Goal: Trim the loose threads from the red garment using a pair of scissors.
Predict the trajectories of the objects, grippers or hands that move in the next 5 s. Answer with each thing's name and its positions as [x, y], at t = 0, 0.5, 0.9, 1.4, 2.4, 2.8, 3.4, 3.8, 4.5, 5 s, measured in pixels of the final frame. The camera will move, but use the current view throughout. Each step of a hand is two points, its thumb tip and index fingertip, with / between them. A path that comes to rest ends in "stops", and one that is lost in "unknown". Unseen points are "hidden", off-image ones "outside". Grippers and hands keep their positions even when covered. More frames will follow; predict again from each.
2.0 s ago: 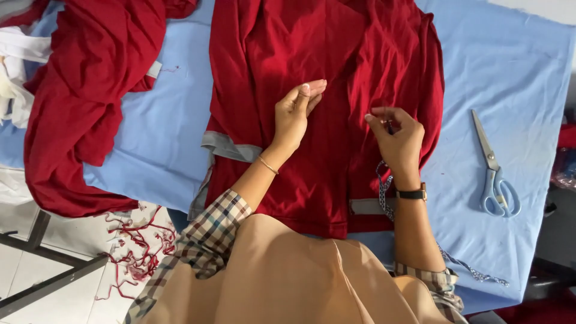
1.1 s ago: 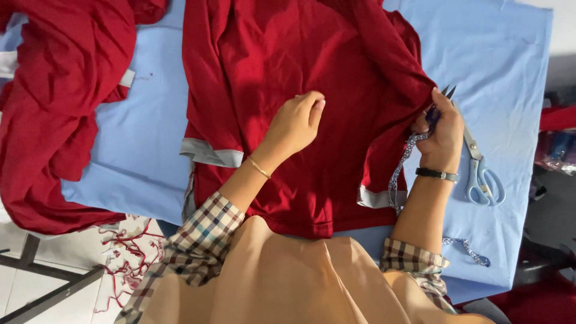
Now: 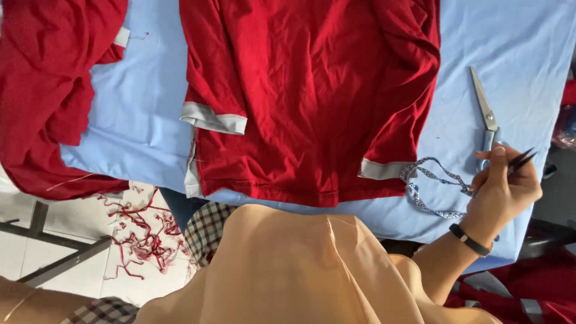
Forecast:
red long-sleeved shirt with grey cuffs: [306, 54] [306, 54] [316, 47] [310, 66] [331, 61] [329, 53] [335, 51] [329, 60] [329, 60] [321, 53]
black thread snips on a patterned lanyard: [515, 164] [462, 125] [267, 134] [228, 175] [532, 201] hidden hidden hidden hidden [430, 157]
left hand: [99, 209]/[102, 210] [144, 277]/[147, 279] [170, 300]/[167, 317] [103, 252]/[76, 253] [114, 125]/[120, 149] [54, 114]/[71, 109] [80, 128]/[90, 127] [182, 131]/[179, 123] [215, 139]/[212, 140] [188, 141]/[194, 133]
right hand: [503, 147]/[493, 151] [437, 113]/[432, 121] [247, 143]/[250, 114] [213, 181]/[182, 143] [560, 200]/[555, 197] outside unknown

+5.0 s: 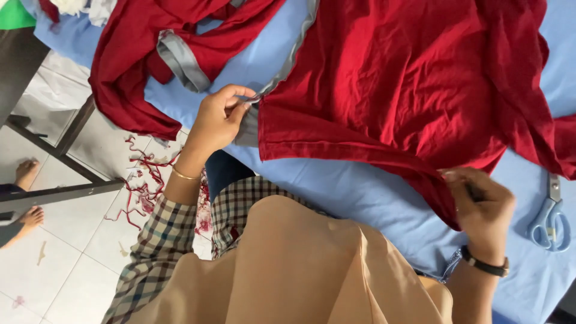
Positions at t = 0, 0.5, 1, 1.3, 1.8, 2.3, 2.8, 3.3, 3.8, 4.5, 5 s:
red long-sleeved shirt with grey cuffs: [409, 59] [395, 54] [398, 49] [402, 47] [399, 45] [400, 45] [400, 52] [405, 46] [404, 46] [406, 45] [403, 54]
black thread snips on a patterned lanyard: [474, 192] [371, 178] [494, 138] [420, 167] [360, 170] [382, 177] [443, 164] [490, 161] [333, 104] [281, 91] [366, 135]
left hand: [248, 104]/[256, 98] [256, 126]/[253, 114] [266, 117]/[257, 101] [275, 101]/[279, 87] [283, 133]/[273, 103] [236, 102]/[233, 91] [262, 94]/[253, 81] [266, 88]/[266, 95] [257, 84]/[262, 92] [259, 85]/[264, 93] [203, 91]/[213, 107]
right hand: [455, 179]/[448, 180] [349, 185]/[354, 157] [468, 129]/[463, 141] [378, 166]/[393, 156] [345, 167]/[347, 166] [374, 182]/[369, 170] [418, 159]/[431, 145] [462, 152]/[475, 152] [314, 101]/[318, 87] [277, 97]/[289, 94] [334, 82]/[333, 84]

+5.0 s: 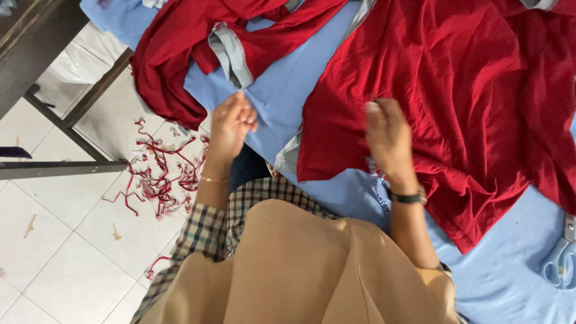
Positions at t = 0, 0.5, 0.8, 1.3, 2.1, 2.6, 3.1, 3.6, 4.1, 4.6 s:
red long-sleeved shirt with grey cuffs: [436, 81] [436, 81] [466, 89] [467, 92] [454, 81] [454, 79] [491, 92] [468, 96] [432, 80] [451, 84]
black thread snips on a patterned lanyard: [392, 158] [470, 214] [518, 248] [516, 240] [470, 151] [436, 139] outside outside [566, 172] [537, 171]
left hand: [238, 93]/[245, 110] [200, 126]/[191, 121] [325, 111]/[316, 114] [345, 61]/[330, 46] [385, 116]/[378, 99] [403, 115]/[413, 103] [408, 141]/[431, 152] [358, 181]/[355, 189] [462, 136]/[469, 105] [452, 128]/[458, 117]

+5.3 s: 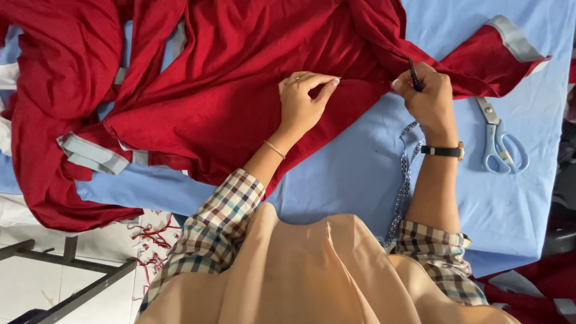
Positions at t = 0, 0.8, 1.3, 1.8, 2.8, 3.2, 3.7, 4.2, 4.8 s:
red long-sleeved shirt with grey cuffs: [275, 59] [266, 52] [266, 47] [266, 50] [269, 55] [272, 54] [275, 51] [273, 49] [268, 49]
black thread snips on a patterned lanyard: [415, 77] [339, 218] [343, 110] [339, 103] [338, 107] [380, 96] [387, 92] [382, 90] [329, 93]
left hand: [336, 82]/[337, 81] [319, 84]/[322, 86] [316, 82]/[320, 85] [320, 90]/[317, 79] [323, 99]/[322, 95] [324, 102]/[321, 89] [295, 118]/[287, 107] [302, 141]/[297, 129] [296, 92]/[293, 95]
right hand: [392, 84]/[395, 85] [327, 223]/[335, 233] [331, 112]/[340, 114] [328, 107]/[341, 107] [332, 110]/[337, 114] [367, 96]/[365, 101] [370, 87]/[377, 89] [361, 88]/[366, 86] [317, 94]/[323, 94]

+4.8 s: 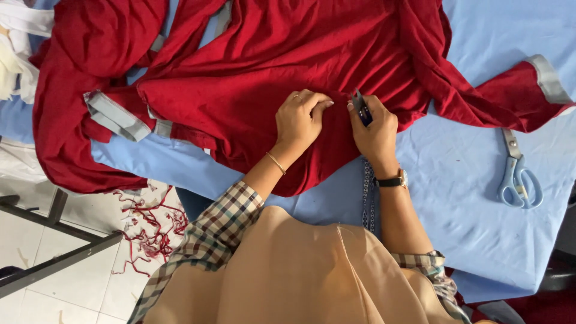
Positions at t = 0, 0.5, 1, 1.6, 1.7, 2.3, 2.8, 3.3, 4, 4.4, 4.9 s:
red long-sleeved shirt with grey cuffs: [311, 54] [309, 57] [312, 59] [310, 60] [310, 59] [309, 58] [313, 58] [315, 56] [306, 59] [301, 61] [307, 66]
black thread snips on a patterned lanyard: [362, 108] [343, 114] [359, 112] [372, 100] [371, 102] [332, 113] [333, 108] [331, 105] [358, 112] [370, 116] [385, 111]
left hand: [330, 102]/[327, 104] [330, 100]/[326, 101] [317, 92]/[319, 95] [329, 99]/[326, 97] [324, 97]/[323, 98] [322, 98]/[317, 100] [320, 98]/[317, 101] [321, 100]/[319, 104] [159, 156]/[171, 177] [122, 198]/[105, 190] [332, 148]/[338, 141]
right hand: [350, 107]/[355, 108] [336, 118]/[349, 119] [349, 109]/[356, 116] [365, 100]/[362, 107] [361, 101]/[361, 107] [326, 117]/[340, 118] [327, 112]/[337, 109] [328, 110]/[336, 112] [341, 110]/[346, 99] [365, 126]/[356, 122] [375, 123]/[367, 118]

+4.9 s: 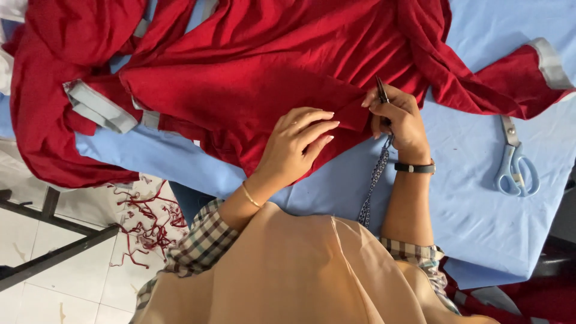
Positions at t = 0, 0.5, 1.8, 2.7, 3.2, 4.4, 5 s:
red long-sleeved shirt with grey cuffs: [301, 50] [305, 44] [306, 40] [302, 36] [304, 44] [279, 43] [266, 46]
black thread snips on a patterned lanyard: [383, 97] [384, 97] [331, 95] [338, 88] [388, 96] [331, 127] [448, 119]
left hand: [328, 135]/[334, 128] [332, 89]/[324, 69] [320, 83]/[315, 87] [321, 86]/[318, 91] [194, 181]/[197, 194] [187, 120]/[163, 114] [162, 143]/[160, 142]
right hand: [373, 110]/[365, 104] [357, 109]/[366, 103] [324, 97]/[337, 98] [331, 90]/[339, 91] [379, 90]/[380, 86] [310, 133]/[315, 111] [411, 108]/[410, 102]

